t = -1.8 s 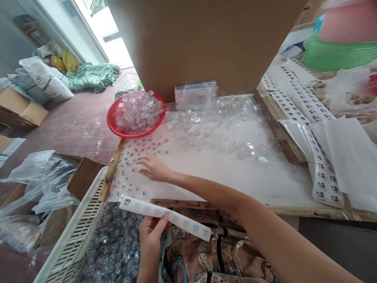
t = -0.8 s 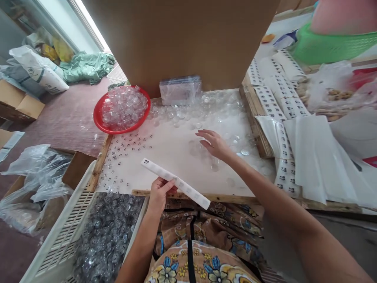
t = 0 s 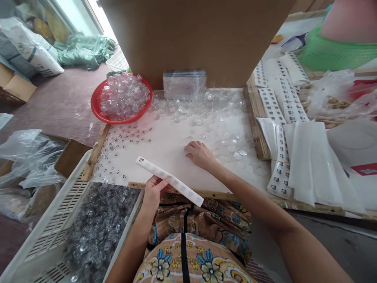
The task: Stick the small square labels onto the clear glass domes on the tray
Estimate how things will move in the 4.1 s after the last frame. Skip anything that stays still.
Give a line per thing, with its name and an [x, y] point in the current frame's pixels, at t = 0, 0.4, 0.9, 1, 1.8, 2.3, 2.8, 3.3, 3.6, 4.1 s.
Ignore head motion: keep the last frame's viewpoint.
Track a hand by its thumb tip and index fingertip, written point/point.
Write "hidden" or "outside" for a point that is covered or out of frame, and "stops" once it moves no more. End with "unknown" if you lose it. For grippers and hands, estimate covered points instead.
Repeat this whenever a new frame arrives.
right hand: [189, 152]/[186, 151] [189, 147]/[185, 146] [194, 157]/[189, 151] [195, 154]/[190, 151] [189, 153]/[186, 151] [186, 149]/[185, 146] [176, 139]/[173, 139] [188, 135]/[188, 131] [190, 136]/[188, 132] [191, 140]/[187, 135]

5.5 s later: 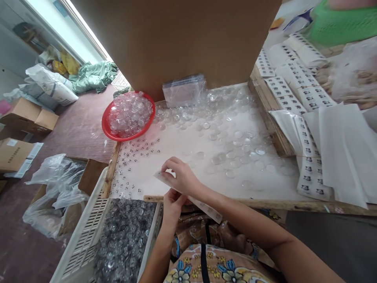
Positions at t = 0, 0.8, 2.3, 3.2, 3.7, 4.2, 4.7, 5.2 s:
long white label strip: [188, 197] [184, 195] [185, 196] [191, 267] [174, 212] [164, 221] [161, 217] [163, 210]
left hand: [189, 191]/[186, 194] [182, 193]/[182, 194] [184, 193]/[184, 194] [184, 224]/[187, 221] [191, 237]/[202, 227] [186, 222]/[187, 209] [180, 217]/[183, 205] [179, 206]/[181, 199]
right hand: [165, 169]/[165, 171] [190, 149]/[189, 151] [176, 154]/[173, 154] [186, 195]/[184, 199] [204, 201]/[207, 202] [202, 212]/[201, 211] [198, 209]/[196, 210] [197, 201]/[194, 203]

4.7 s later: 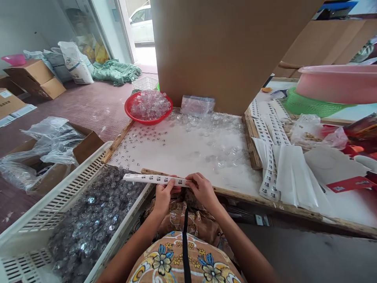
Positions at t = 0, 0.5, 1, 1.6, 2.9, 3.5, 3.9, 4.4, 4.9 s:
long white label strip: [158, 180] [159, 177] [160, 170] [159, 170] [148, 161] [152, 156] [153, 157] [152, 158] [158, 156]
left hand: [176, 179]/[177, 177] [175, 175]/[175, 175] [174, 169]/[175, 169] [174, 169]/[176, 170] [163, 159]/[165, 161] [169, 155]/[171, 158] [168, 155]/[171, 159] [168, 155]/[169, 157] [167, 155]/[172, 157]
right hand: [189, 182]/[186, 182] [188, 177]/[186, 179] [189, 174]/[188, 176] [190, 155]/[192, 157] [187, 157]/[185, 155] [177, 157]/[176, 160] [189, 156]/[190, 157] [185, 154]/[182, 152] [179, 155]/[178, 157]

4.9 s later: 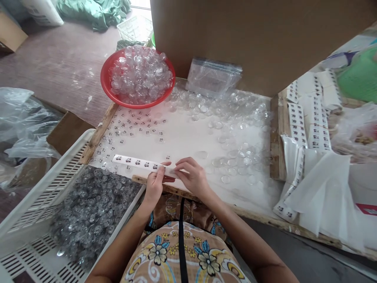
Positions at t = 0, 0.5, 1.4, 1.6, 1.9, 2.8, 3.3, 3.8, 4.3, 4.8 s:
long white label strip: [150, 166] [152, 166] [152, 166] [153, 166] [153, 166] [161, 168] [162, 166] [163, 167] [168, 169] [168, 168]
clear glass dome: [202, 155] [202, 155] [198, 151] [187, 150] [176, 147] [180, 150] stops
right hand: [179, 167]/[178, 169] [205, 152]/[207, 155] [198, 149]/[199, 150] [188, 150]/[187, 150] [179, 145]/[176, 145] [197, 148]/[199, 149] [195, 147]/[192, 144] [172, 171]/[170, 169] [194, 164]/[195, 165] [210, 169]/[209, 170]

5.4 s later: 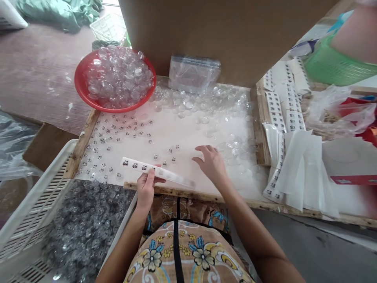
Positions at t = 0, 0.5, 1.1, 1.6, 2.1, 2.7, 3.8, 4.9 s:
left hand: [153, 170]/[159, 167] [153, 169]/[159, 167] [153, 169]/[159, 167] [154, 169]/[160, 167] [154, 169]/[160, 166] [154, 169]/[161, 163] [153, 170]/[164, 166] [166, 174]/[163, 179]
right hand: [194, 157]/[192, 151] [190, 160]/[191, 154] [191, 157]/[190, 154] [190, 162]/[187, 162] [195, 160]/[195, 158] [162, 171]/[157, 172] [191, 148]/[189, 142] [157, 167]/[155, 170]

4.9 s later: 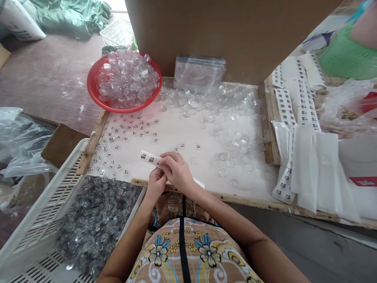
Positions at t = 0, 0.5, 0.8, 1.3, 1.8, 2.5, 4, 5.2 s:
long white label strip: [168, 166] [171, 170] [171, 170] [170, 171] [160, 173] [166, 172] stops
left hand: [171, 171]/[169, 175] [173, 171]/[172, 172] [173, 172]/[172, 173] [171, 172]/[172, 173] [157, 172]/[157, 169] [165, 170]/[164, 169] stops
right hand: [163, 164]/[161, 166] [199, 159]/[201, 159] [196, 159]/[195, 159] [195, 151]/[194, 142] [156, 151]/[154, 137] [200, 149]/[197, 137] [199, 141]/[195, 140] [209, 153]/[206, 152]

